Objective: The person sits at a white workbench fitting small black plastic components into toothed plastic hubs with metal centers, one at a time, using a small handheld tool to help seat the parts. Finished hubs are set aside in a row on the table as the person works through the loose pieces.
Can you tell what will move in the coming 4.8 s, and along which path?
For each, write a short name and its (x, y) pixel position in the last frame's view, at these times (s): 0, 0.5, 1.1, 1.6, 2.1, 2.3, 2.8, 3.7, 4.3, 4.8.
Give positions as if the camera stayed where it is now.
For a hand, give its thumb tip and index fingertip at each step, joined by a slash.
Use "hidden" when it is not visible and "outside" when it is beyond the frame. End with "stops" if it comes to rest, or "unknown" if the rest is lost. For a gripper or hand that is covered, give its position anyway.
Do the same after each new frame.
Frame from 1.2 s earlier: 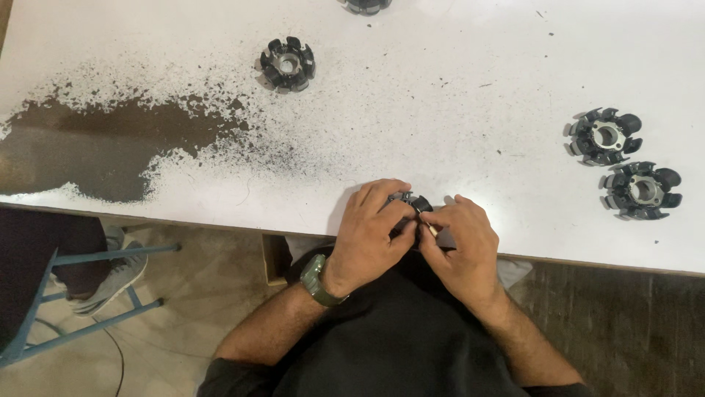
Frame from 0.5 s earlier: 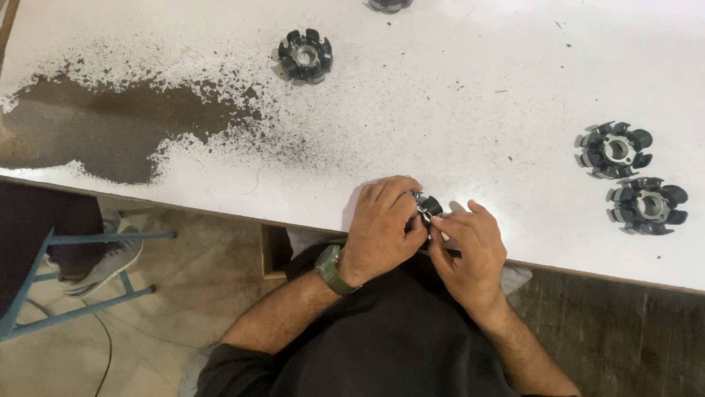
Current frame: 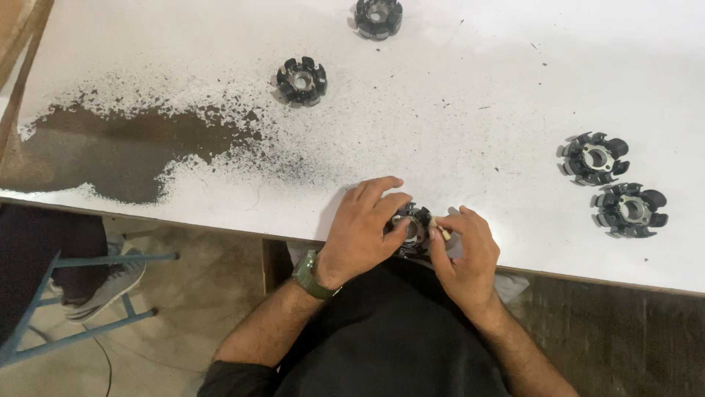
black toothed hub with metal center: (411, 229) (410, 232) (412, 232) (417, 231) (420, 228) (421, 227) (544, 170) stops
black toothed hub with metal center: (301, 81) (301, 81) (301, 81) (301, 81) (301, 81) (301, 81) (301, 81) (413, 215) (414, 224) (416, 222)
small cream-handled blade tool: (442, 229) (439, 226) (430, 236) (431, 237) (432, 235) (434, 234) (499, 202) (488, 211) (445, 222) (445, 234)
left hand: (403, 221)/(403, 201) (406, 231)/(410, 219) (401, 226)/(403, 214) (402, 227)/(403, 214) (404, 224)/(404, 211) (405, 224)/(405, 210) (326, 83)/(271, 16) (436, 245)/(408, 174) (412, 212)/(404, 205) (419, 227)/(413, 211)
right hand: (433, 228)/(438, 221) (430, 223)/(436, 214) (424, 234)/(426, 226) (424, 231)/(427, 227) (424, 228)/(428, 226) (427, 229)/(429, 225) (501, 208)/(512, 202) (486, 215)/(497, 207) (438, 221)/(447, 213) (438, 234)/(444, 224)

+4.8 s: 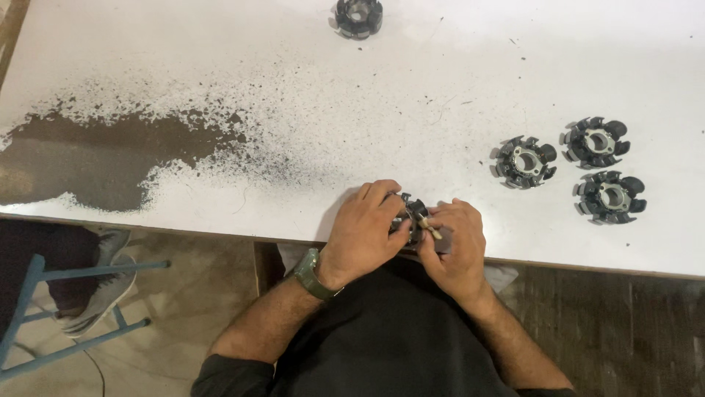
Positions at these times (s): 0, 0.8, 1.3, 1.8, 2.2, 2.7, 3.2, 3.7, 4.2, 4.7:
black toothed hub with metal center: (403, 218) (404, 221) (405, 222) (404, 221) (401, 225) (403, 228) (403, 229) (406, 227) (428, 222) (516, 191)
small cream-handled blade tool: (432, 229) (428, 230) (431, 230) (429, 230) (434, 222) (429, 227) (423, 233) (422, 236) (443, 225) (530, 188)
left hand: (407, 223)/(400, 208) (411, 229)/(406, 220) (405, 222)/(401, 216) (402, 221)/(395, 213) (402, 213)/(400, 202) (403, 218)/(403, 208) (397, 220)/(397, 207) (394, 224)/(395, 209) (400, 222)/(395, 208) (397, 35)/outside
right hand: (425, 229)/(431, 219) (422, 229)/(425, 219) (424, 230)/(429, 220) (424, 229)/(426, 220) (427, 220)/(433, 213) (422, 226)/(427, 217) (418, 233)/(419, 222) (416, 233)/(418, 226) (438, 222)/(441, 215) (523, 189)/(533, 183)

